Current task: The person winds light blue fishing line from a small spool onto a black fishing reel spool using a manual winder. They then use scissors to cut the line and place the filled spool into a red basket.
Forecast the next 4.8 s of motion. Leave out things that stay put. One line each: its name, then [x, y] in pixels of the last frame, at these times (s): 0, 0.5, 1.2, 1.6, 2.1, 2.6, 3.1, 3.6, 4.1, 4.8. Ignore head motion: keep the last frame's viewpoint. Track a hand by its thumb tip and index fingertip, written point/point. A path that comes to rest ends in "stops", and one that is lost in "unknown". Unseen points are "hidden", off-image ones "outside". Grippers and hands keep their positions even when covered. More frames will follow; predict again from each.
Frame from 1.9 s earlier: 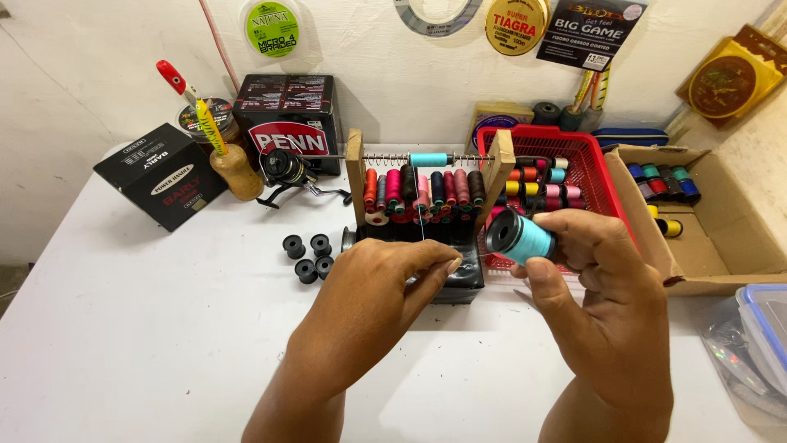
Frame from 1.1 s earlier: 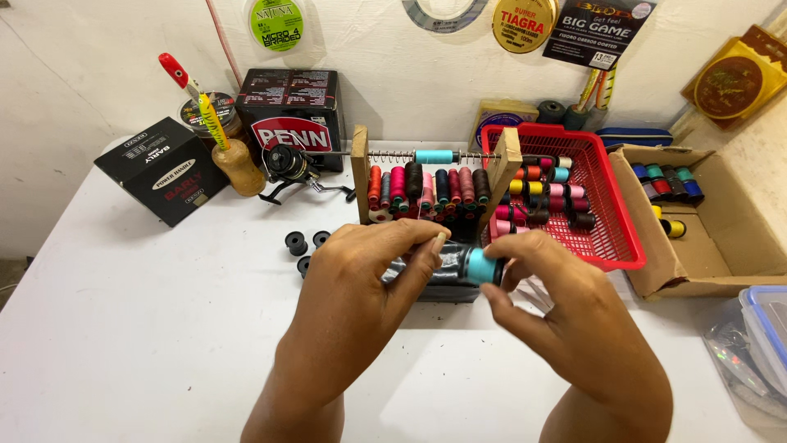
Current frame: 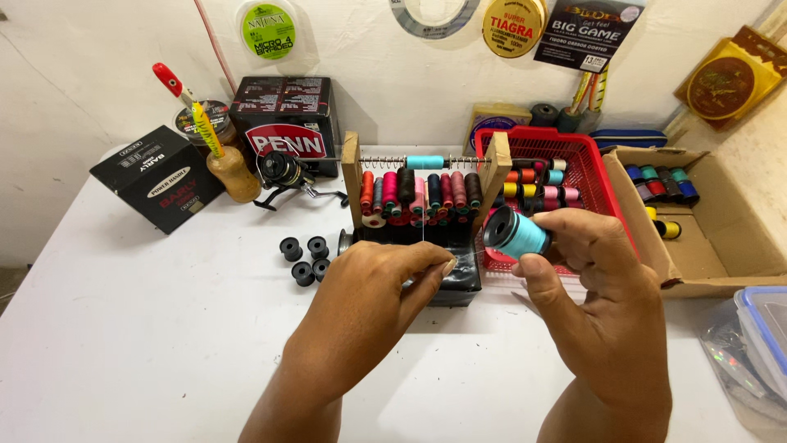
black spool wound with light blue line: [516, 235] [486, 320] [502, 228] [514, 218] [502, 252] [479, 264] [501, 223] [547, 199] [557, 203] [500, 297]
left hand: [446, 268]/[449, 269] [444, 250]/[446, 249] [441, 268]/[442, 268] [443, 265]/[446, 268] [440, 260]/[445, 261] [436, 247]/[437, 248] [437, 262]/[439, 261] [417, 247]/[415, 259] [421, 250]/[422, 259] [419, 233]/[425, 234]
right hand: [529, 259]/[539, 226] [499, 346]/[493, 303] [501, 253]/[514, 225] [522, 240]/[536, 211] [523, 271]/[522, 234] [483, 292]/[488, 259] [503, 247]/[510, 225] [542, 227]/[575, 198] [556, 233]/[592, 200] [529, 317]/[518, 276]

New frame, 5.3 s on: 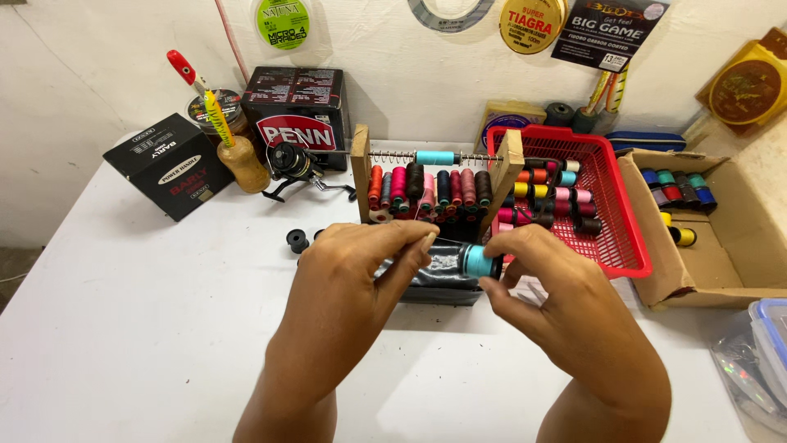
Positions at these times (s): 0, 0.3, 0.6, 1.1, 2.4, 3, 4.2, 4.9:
black spool wound with light blue line: [482, 262] [504, 235] [516, 223] [526, 219] [485, 257] [504, 229] [472, 303] [497, 238]
left hand: [430, 246]/[435, 234] [437, 271]/[441, 265] [441, 275]/[440, 274] [442, 274]/[444, 272] [440, 262]/[445, 262] [448, 279]/[447, 282] [437, 242]/[441, 240] [440, 268]/[446, 266]
right hand: [484, 288]/[488, 265] [504, 259]/[510, 233] [516, 245]/[528, 225] [533, 244]/[555, 212] [485, 285]/[491, 259] [508, 253]/[522, 227] [484, 328]/[486, 301] [499, 262]/[508, 239]

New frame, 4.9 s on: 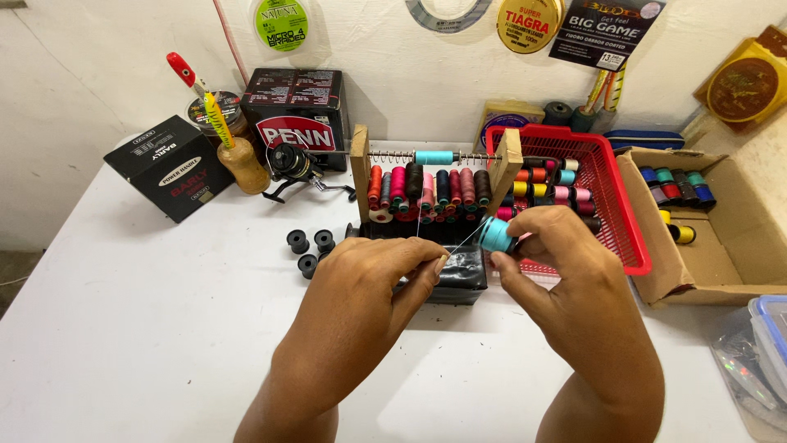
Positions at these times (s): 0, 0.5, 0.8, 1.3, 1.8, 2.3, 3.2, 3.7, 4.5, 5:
black spool wound with light blue line: [497, 235] [520, 221] [512, 234] [489, 274] [475, 266] [499, 234] [506, 237] [476, 295] [496, 237] [503, 230]
left hand: [440, 266]/[446, 264] [449, 273]/[446, 275] [448, 273]/[450, 270] [445, 260]/[453, 259] [433, 250]/[436, 249] [445, 273]/[446, 273] [449, 276]/[452, 270] [442, 265]/[449, 258] [441, 272]/[446, 271] [446, 273]/[445, 276]
right hand: [498, 260]/[508, 236] [531, 242]/[552, 213] [533, 249]/[548, 224] [516, 287]/[520, 251] [478, 291]/[486, 268] [501, 257]/[511, 234] [519, 257]/[540, 227] [496, 318]/[498, 286] [495, 260]/[508, 236] [504, 256]/[524, 226]

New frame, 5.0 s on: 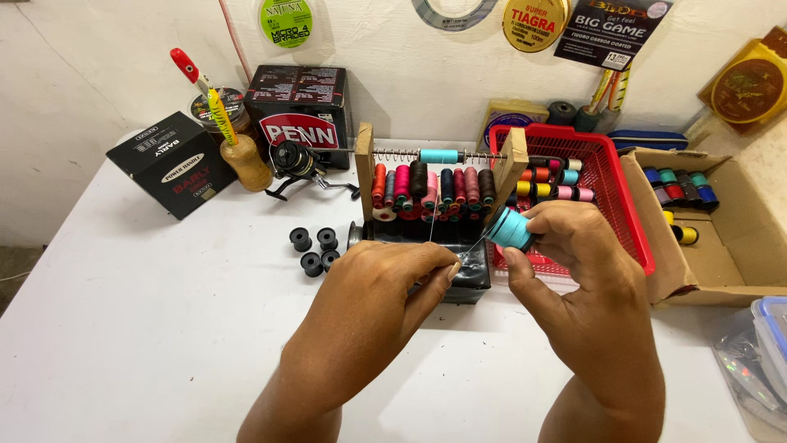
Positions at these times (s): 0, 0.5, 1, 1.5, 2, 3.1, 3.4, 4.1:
black spool wound with light blue line: [510, 229] [508, 230] [508, 230] [507, 230] [508, 230] [487, 254] [493, 246] [509, 223]
left hand: [453, 272]/[452, 275] [459, 278]/[457, 281] [461, 277]/[453, 280] [458, 276]/[454, 279] [458, 275]/[458, 275] [435, 266]/[442, 263] [439, 270]/[441, 269] [446, 281]/[445, 278]
right hand: [511, 255]/[531, 225] [507, 254]/[527, 229] [509, 253]/[529, 229] [508, 254]/[529, 230] [511, 253]/[531, 229] [488, 279]/[495, 256] [492, 270]/[499, 245] [512, 252]/[524, 221]

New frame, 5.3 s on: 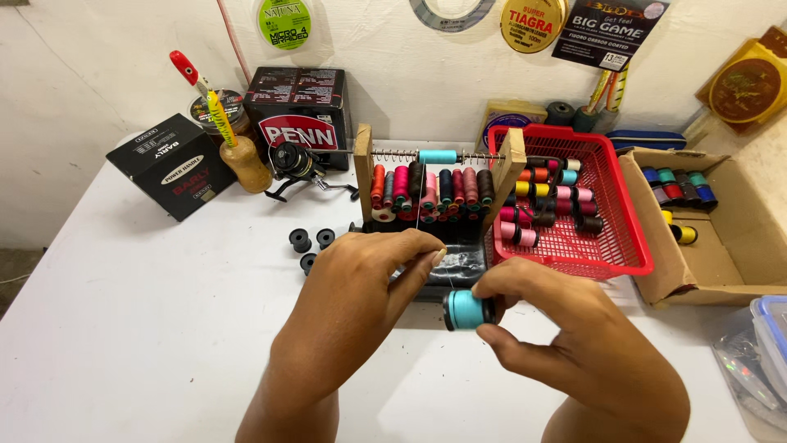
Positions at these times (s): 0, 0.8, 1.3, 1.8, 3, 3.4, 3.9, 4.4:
black spool wound with light blue line: [469, 309] [496, 239] [495, 235] [475, 251] [504, 230] [495, 246] [471, 296] [493, 240]
left hand: [437, 257]/[438, 259] [442, 274]/[445, 276] [452, 284]/[451, 283] [453, 285]/[450, 286] [451, 286]/[447, 289] [450, 280]/[450, 282] [448, 260]/[448, 262] [447, 274]/[452, 272]
right hand: [481, 332]/[479, 301] [496, 266]/[506, 236] [499, 264]/[515, 229] [484, 280]/[491, 241] [509, 256]/[521, 224] [504, 274]/[518, 235] [486, 320]/[483, 283] [495, 264]/[502, 235]

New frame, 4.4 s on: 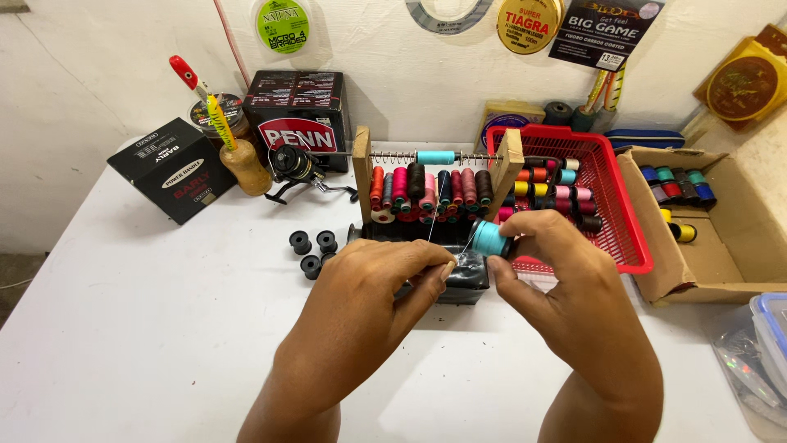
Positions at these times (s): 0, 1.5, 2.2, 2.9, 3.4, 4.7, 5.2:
black spool wound with light blue line: [491, 240] [480, 285] [493, 243] [549, 209] [526, 239] [503, 220] [510, 224]
left hand: [445, 274]/[450, 272] [444, 262]/[446, 265] [442, 264]/[446, 263] [439, 268]/[436, 270] [435, 262]/[435, 266] [429, 268]/[426, 272] [439, 266]/[436, 270]
right hand: [493, 264]/[499, 235] [492, 312]/[493, 279] [495, 268]/[498, 240] [554, 239]/[588, 208] [544, 267]/[567, 230] [499, 244]/[519, 207] [510, 251]/[531, 217]

